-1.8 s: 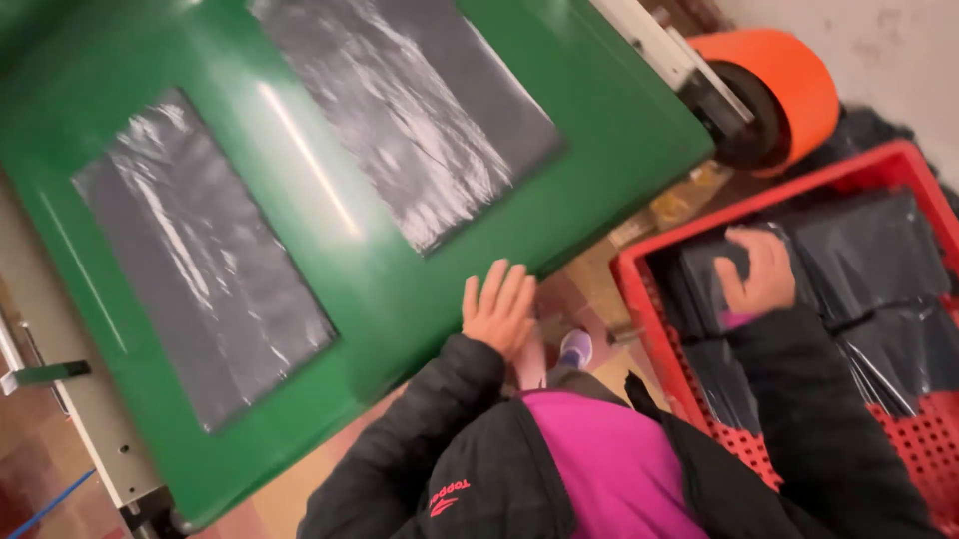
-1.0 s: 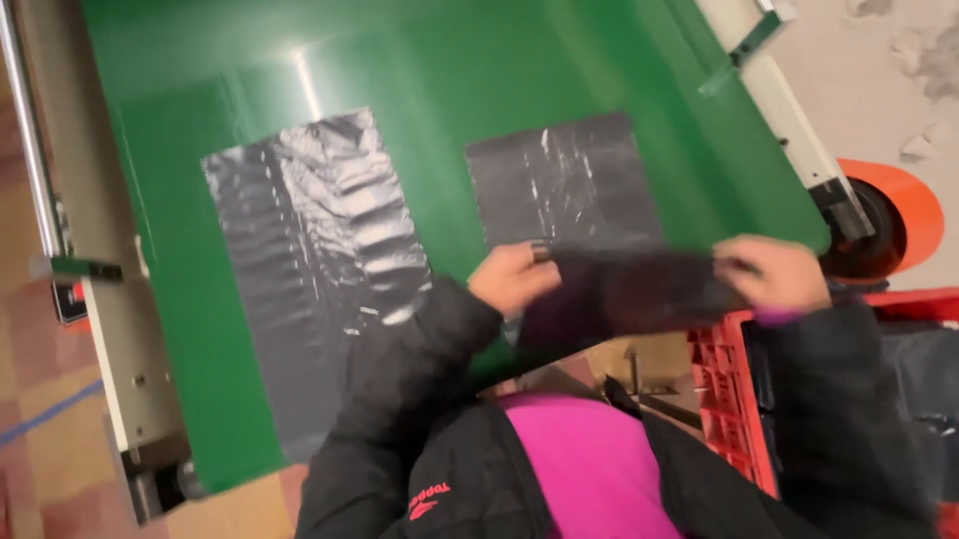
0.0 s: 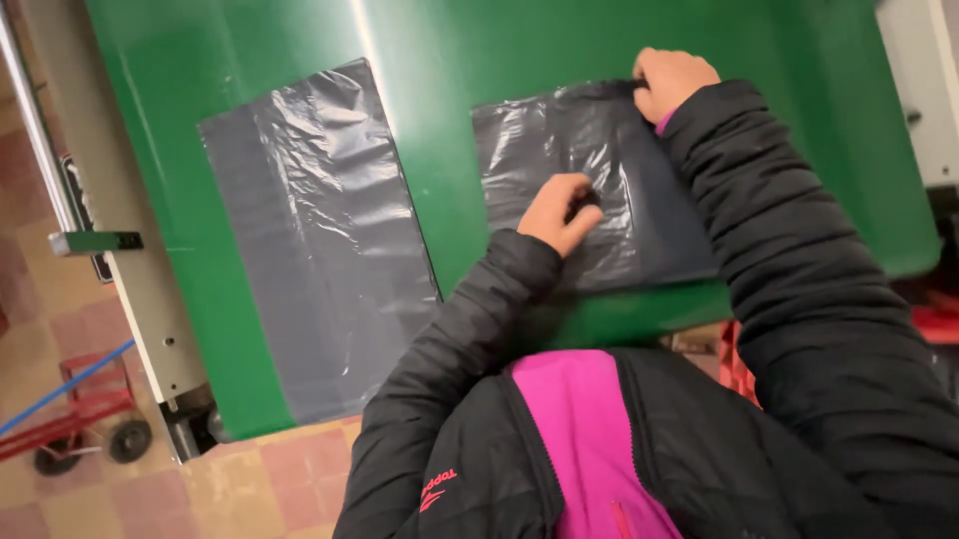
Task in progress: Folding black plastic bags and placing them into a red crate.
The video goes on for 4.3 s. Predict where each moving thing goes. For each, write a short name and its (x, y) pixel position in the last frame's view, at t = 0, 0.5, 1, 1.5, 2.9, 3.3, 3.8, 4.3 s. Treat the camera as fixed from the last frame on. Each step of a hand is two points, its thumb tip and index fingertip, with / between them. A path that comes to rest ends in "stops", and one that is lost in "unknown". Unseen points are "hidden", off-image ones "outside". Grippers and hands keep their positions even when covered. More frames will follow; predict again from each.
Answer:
black plastic bag: (599, 187) (610, 219) (618, 230) (608, 252) (643, 231) stops
black plastic bag: (322, 247) (322, 247) (322, 247) (322, 247) (284, 358) (201, 333) (271, 289) (276, 280)
left hand: (588, 207)/(580, 178) (499, 210)/(519, 191) (568, 318)/(563, 309) (579, 257)/(558, 253) (247, 495)/(254, 491) (112, 399)/(142, 374) (213, 289)/(188, 269) (248, 287)/(255, 264)
right hand: (640, 103)/(649, 89) (696, 272)/(686, 264) (594, 327)/(585, 299) (637, 312)/(626, 294) (454, 426)/(464, 429) (365, 326)/(362, 294) (331, 229)/(334, 214) (302, 215)/(297, 199)

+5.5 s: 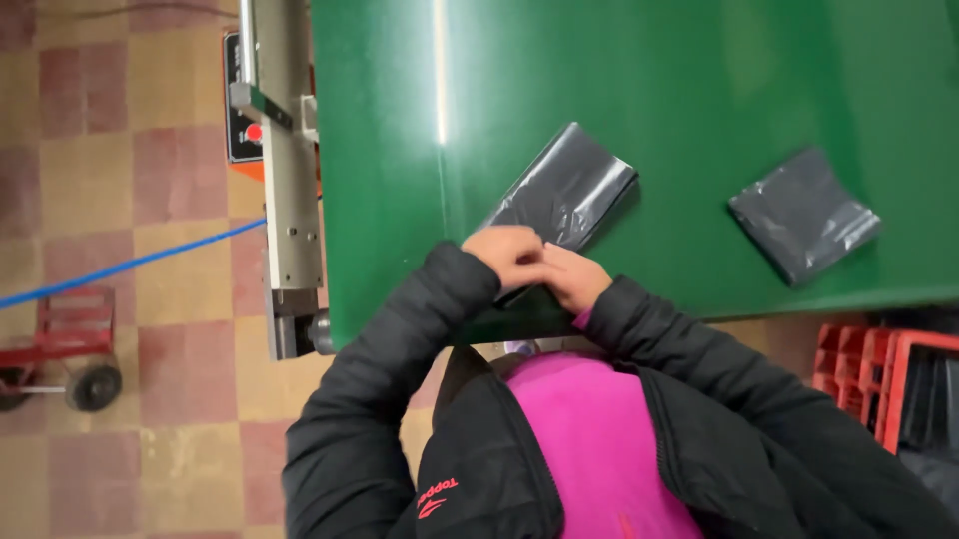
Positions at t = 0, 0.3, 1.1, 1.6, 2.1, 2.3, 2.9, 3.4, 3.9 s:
black plastic bag: (803, 216) (803, 216) (766, 187) (728, 186) (839, 319) (916, 472) (856, 433) (874, 445) hidden
black plastic bag: (557, 202) (583, 188) (908, 160) (893, 177) outside outside outside outside outside
left hand: (541, 267)/(539, 255) (530, 170)/(523, 182) (848, 130)/(832, 116) (849, 155)/(830, 130) outside outside (882, 497)/(855, 480) (894, 485)/(881, 475) (819, 397)/(860, 369)
right hand: (547, 280)/(524, 270) (609, 218)/(602, 207) (883, 183)/(953, 166) (886, 200)/outside outside outside outside outside outside

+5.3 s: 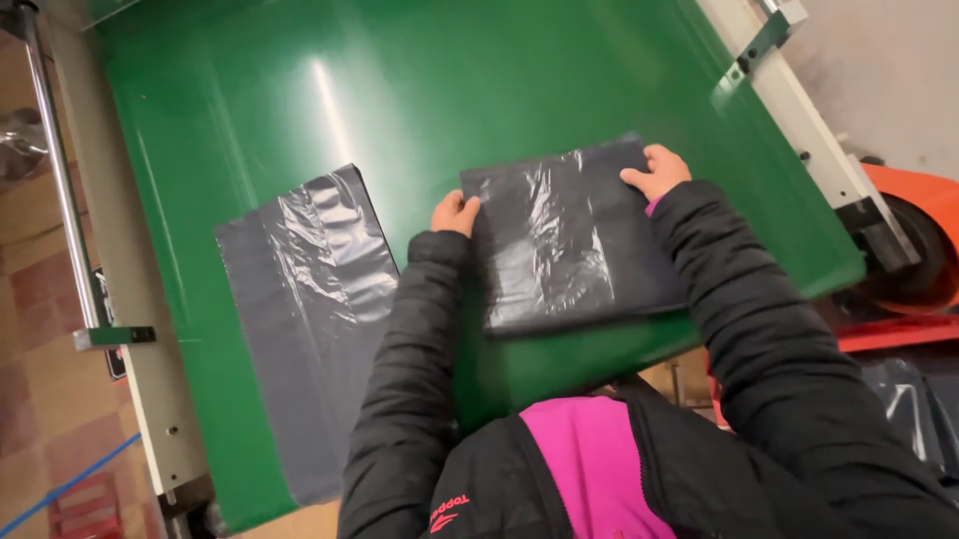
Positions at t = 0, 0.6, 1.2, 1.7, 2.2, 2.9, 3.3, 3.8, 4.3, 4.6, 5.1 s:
black plastic bag: (569, 237) (584, 240) (619, 265) (642, 307) (619, 319) (585, 419) stops
black plastic bag: (312, 329) (312, 329) (312, 329) (312, 329) (312, 329) (332, 406) (320, 457) (326, 478) (362, 401) (358, 379) (346, 378)
left hand: (479, 200)/(475, 200) (547, 250)/(532, 221) (490, 254)/(517, 246) (571, 356)/(563, 348) (576, 292)/(558, 293) (395, 531)/(363, 511) outside outside (279, 352)/(274, 342) (288, 361)/(250, 337) (216, 383)/(283, 359)
right hand: (626, 173)/(639, 153) (612, 178)/(614, 153) (679, 293)/(667, 283) (596, 369)/(581, 337) (638, 329)/(618, 317) (528, 495)/(515, 489) (470, 525)/(470, 519) (519, 450)/(505, 461) (402, 327)/(404, 304) (392, 298)/(395, 283) (388, 401)/(378, 400)

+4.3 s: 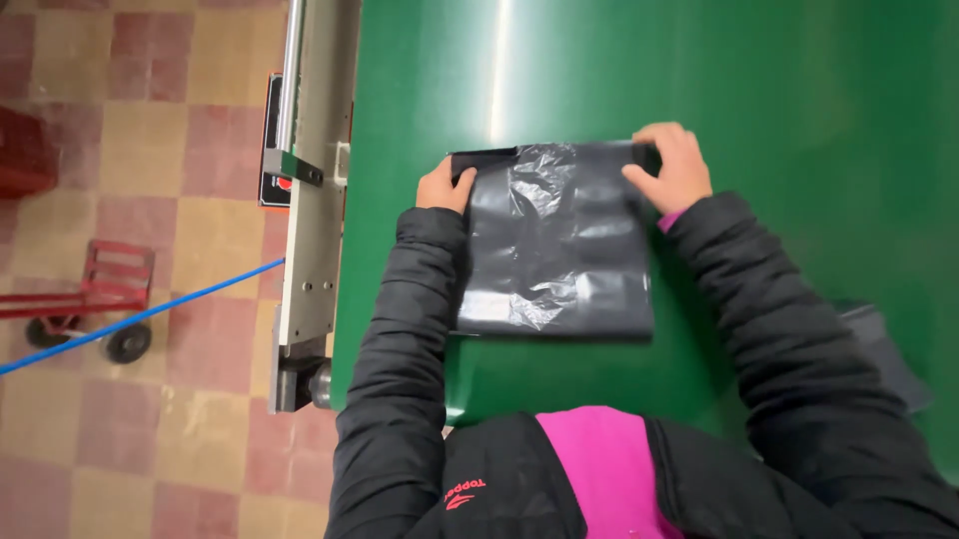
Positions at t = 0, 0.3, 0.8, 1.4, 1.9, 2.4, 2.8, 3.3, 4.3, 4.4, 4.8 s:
black plastic bag: (884, 356) (884, 356) (884, 356) (884, 356) (884, 356) (884, 356) (950, 139) (910, 155) outside outside outside
black plastic bag: (551, 243) (559, 215) (554, 213) (607, 227) (639, 205) (784, 171) (930, 150) (878, 154) outside outside outside
left hand: (473, 170)/(467, 160) (498, 176)/(473, 138) (410, 185)/(467, 182) (519, 283)/(516, 281) (582, 178)/(569, 191) (741, 151)/(731, 138) (889, 113)/(878, 97) (830, 124)/(806, 107) outside outside (895, 522)/(868, 495)
right hand: (626, 173)/(637, 146) (610, 141)/(618, 123) (624, 240)/(620, 235) (602, 288)/(588, 259) (658, 229)/(645, 220) (765, 204)/(786, 193) (912, 170)/(888, 167) (869, 181)/(947, 153) outside outside outside

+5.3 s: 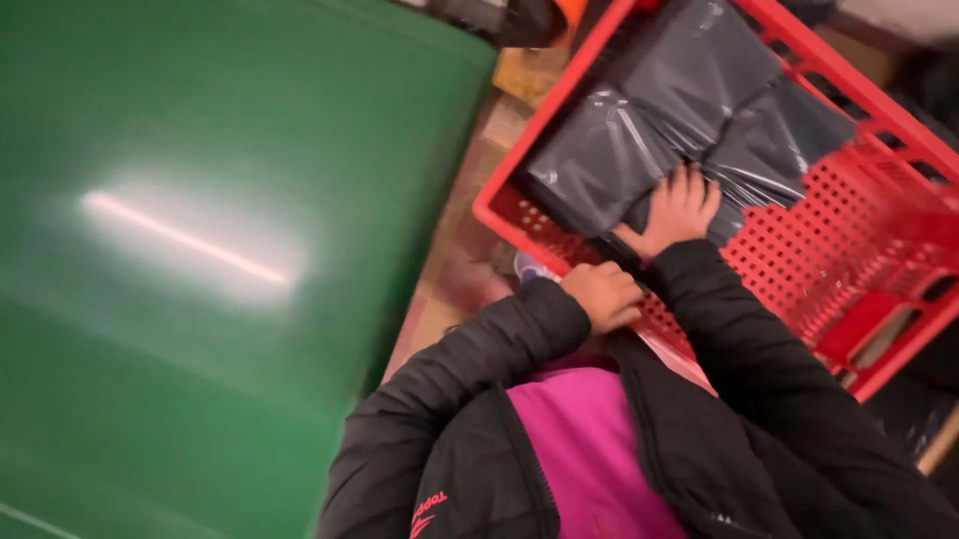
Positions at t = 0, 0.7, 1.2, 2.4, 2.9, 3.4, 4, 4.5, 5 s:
black plastic bag: (682, 214) (640, 273) (640, 273) hidden hidden hidden hidden hidden hidden
black plastic bag: hidden (146, 202) (211, 258) (221, 329) (203, 349) (188, 370) (266, 338) (249, 396) (284, 445)
left hand: (629, 317)/(624, 302) (367, 377)/(318, 342) (355, 357)/(349, 345) (135, 347)/(105, 351) (144, 370)/(194, 324) (229, 422)/(185, 412) (261, 330)/(291, 346) (236, 395)/(225, 406) outside
right hand: (614, 231)/(665, 177) (417, 301)/(409, 283) (444, 319)/(435, 289) (201, 234)/(171, 208) (192, 271)/(186, 274) (309, 326)/(287, 326) (344, 355)/(326, 347) (365, 348)/(371, 350) (377, 530)/(374, 521)

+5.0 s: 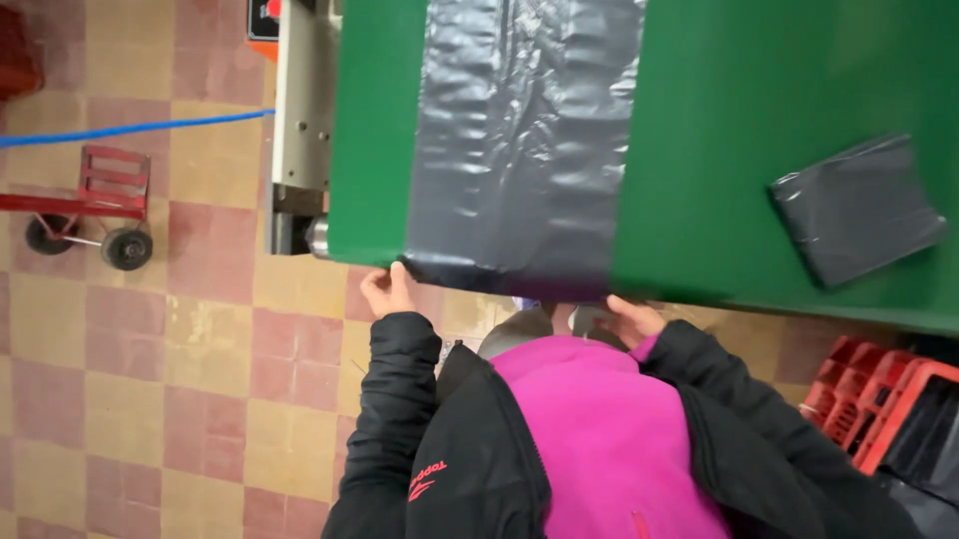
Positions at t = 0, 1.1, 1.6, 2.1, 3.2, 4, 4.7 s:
black plastic bag: (857, 210) (857, 210) (857, 210) (857, 210) (857, 210) outside outside
black plastic bag: (521, 135) (581, 68) (581, 75) (574, 48) (655, 79) outside outside
left hand: (403, 261)/(395, 267) (497, 22)/outside (524, 45)/(511, 5) (436, 25)/(502, 28) (615, 54)/(603, 77) outside/(942, 23) outside
right hand: (612, 301)/(599, 290) (680, 10)/outside (652, 15)/outside (647, 71)/(639, 63) (668, 125)/(658, 114) outside outside

